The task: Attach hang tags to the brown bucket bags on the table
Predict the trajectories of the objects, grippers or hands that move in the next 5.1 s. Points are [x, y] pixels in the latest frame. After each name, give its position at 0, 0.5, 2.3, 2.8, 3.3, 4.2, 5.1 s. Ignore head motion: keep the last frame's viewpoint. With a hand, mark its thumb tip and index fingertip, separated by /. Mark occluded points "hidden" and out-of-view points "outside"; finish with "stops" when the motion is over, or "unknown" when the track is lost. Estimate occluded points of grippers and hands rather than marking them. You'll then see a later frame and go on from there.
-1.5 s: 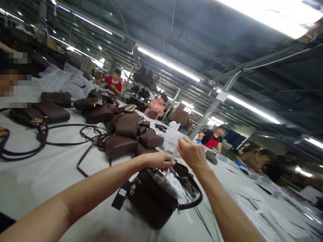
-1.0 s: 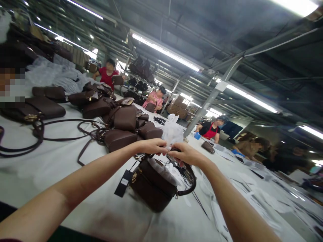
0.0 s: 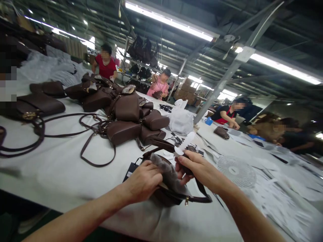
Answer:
brown bucket bag with black tag: [166, 182] [167, 182] [161, 183] [162, 180] [167, 184] [171, 184] [166, 181]
white paper strip: [185, 144] [176, 153] hidden hidden hidden hidden hidden
left hand: [160, 184]/[159, 184] [156, 189]/[157, 187] [165, 192]/[160, 195] [164, 197]/[158, 199] [155, 184]/[157, 178] unknown
right hand: [174, 158]/[175, 166] [171, 167]/[176, 175] unknown

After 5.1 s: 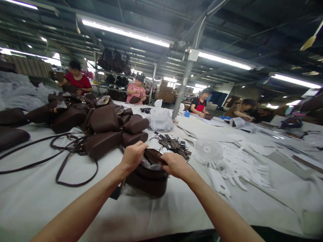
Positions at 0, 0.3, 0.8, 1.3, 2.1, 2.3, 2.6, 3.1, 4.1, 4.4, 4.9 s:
brown bucket bag with black tag: [148, 176] [151, 177] [150, 175] [146, 174] [144, 174] [143, 178] [148, 185] [160, 195] [155, 191] [155, 188] [153, 188]
left hand: [143, 150]/[149, 148] [153, 156]/[156, 156] [164, 175]/[163, 173] [165, 172]/[163, 173] [161, 169]/[161, 170] [158, 167]/[158, 169] [150, 159]/[149, 162] [158, 170]/[155, 173] [163, 167]/[165, 170] [161, 171]/[168, 166] [154, 177]/[153, 173]
right hand: [164, 167]/[162, 167] [162, 164]/[161, 159] [170, 179]/[168, 172] [171, 169]/[173, 163] [156, 178]/[158, 166] [152, 174]/[156, 167] [157, 176]/[161, 172] [173, 182]/[178, 180] [174, 171]/[173, 170] [173, 170]/[172, 171] [173, 167]/[176, 168]

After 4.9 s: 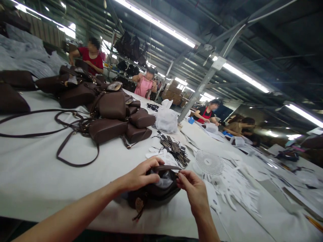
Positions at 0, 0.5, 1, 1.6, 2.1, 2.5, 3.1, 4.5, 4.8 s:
brown bucket bag with black tag: [155, 188] [162, 186] [162, 192] [162, 195] [169, 192] [165, 190] [164, 192] [166, 196] [170, 190]
left hand: [160, 179]/[159, 174] [163, 171]/[166, 169] [174, 185]/[173, 185] [175, 181]/[172, 185] [161, 173]/[162, 176] [160, 179]/[165, 174] [162, 184]/[166, 181] [166, 200]/[168, 199] [173, 200]/[177, 197]
right hand: [179, 173]/[179, 173] [179, 177]/[179, 178] [178, 184]/[175, 188] [181, 191]/[177, 192] [188, 192]/[188, 194] [184, 184]/[183, 175] [177, 183]/[171, 179] [176, 186]/[175, 187] [182, 186]/[181, 189]

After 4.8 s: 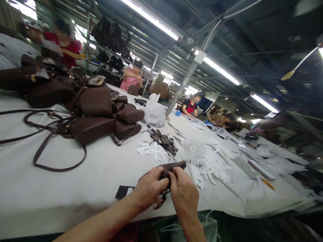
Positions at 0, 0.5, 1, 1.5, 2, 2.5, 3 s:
brown bucket bag with black tag: [163, 178] [163, 178] [170, 177] [168, 179] [164, 175] [166, 180] [166, 190]
left hand: [166, 186]/[168, 183] [165, 182]/[169, 181] [167, 183]/[170, 188] [165, 178]/[172, 179] [160, 182]/[164, 175] [160, 178]/[163, 166] [167, 185]/[168, 175]
right hand: [173, 173]/[171, 176] [173, 173]/[173, 179] [180, 180]/[175, 178] [174, 187]/[167, 180] [174, 172]/[172, 173] [171, 168]/[171, 175] [167, 173]/[170, 183]

